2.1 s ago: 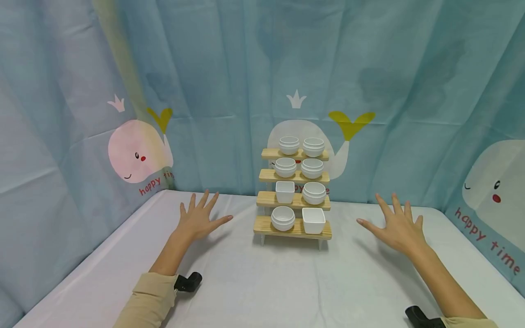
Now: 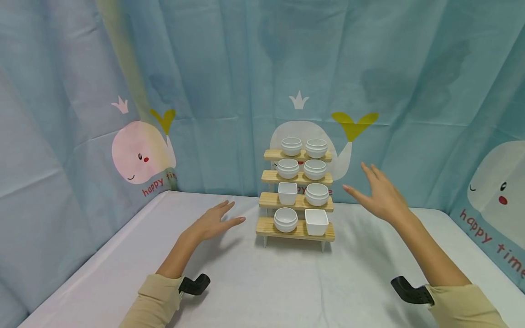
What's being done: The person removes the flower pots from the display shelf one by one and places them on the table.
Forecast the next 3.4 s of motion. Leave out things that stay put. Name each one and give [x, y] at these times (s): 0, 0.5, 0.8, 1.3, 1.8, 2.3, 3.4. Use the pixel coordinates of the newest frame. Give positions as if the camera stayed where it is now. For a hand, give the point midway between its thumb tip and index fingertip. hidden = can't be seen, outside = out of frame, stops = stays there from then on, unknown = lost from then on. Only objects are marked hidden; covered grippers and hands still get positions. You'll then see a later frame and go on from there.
left hand: [233, 212] [237, 213] [240, 214] [244, 214] [244, 214] [246, 216] [249, 219]
right hand: [350, 175] [345, 167] [343, 161] [339, 155] [334, 151] [327, 149] [312, 135]

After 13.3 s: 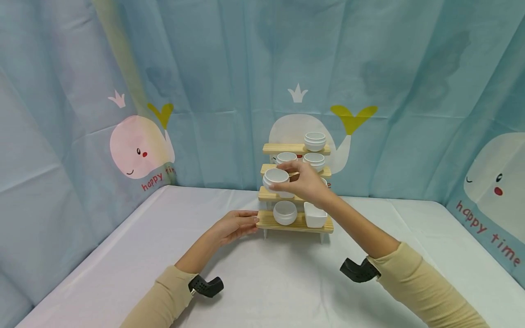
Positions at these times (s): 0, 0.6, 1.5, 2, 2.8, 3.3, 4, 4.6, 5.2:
small round white flower pot: [276, 179] [276, 189] [280, 208] [280, 216] [278, 229] [276, 237] [274, 246] [272, 250] [271, 253]
right hand: [269, 178] [269, 187] [272, 206] [274, 216] [271, 230] [268, 237] [267, 245] [265, 249] [264, 253]

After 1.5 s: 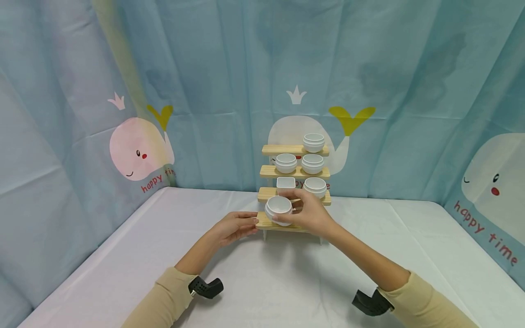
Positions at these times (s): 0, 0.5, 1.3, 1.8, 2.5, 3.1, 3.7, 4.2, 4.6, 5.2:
small round white flower pot: [279, 209] [279, 217] [277, 229] [275, 238] [274, 247] [271, 251] [270, 254] stops
right hand: [271, 207] [273, 217] [270, 230] [267, 238] [266, 246] [264, 250] [264, 254] stops

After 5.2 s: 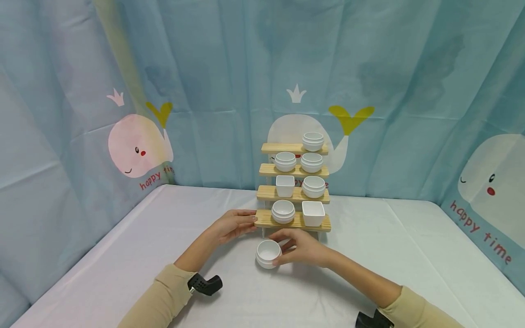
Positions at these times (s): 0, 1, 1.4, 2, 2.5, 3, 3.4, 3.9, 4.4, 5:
right hand: [266, 252] [273, 243] [276, 240] [284, 223] [291, 214] [297, 206] [299, 202] [302, 194] [307, 185] [310, 171]

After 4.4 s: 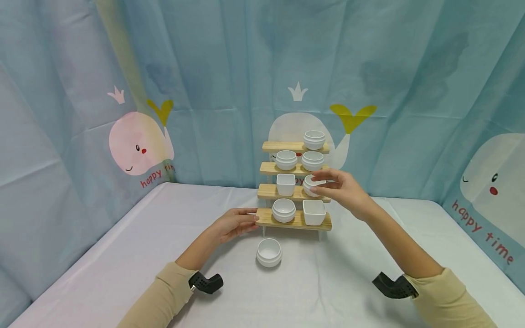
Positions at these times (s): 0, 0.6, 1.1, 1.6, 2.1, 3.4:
right hand: [307, 183] [311, 170] [313, 160] [316, 151] [320, 145] [320, 134]

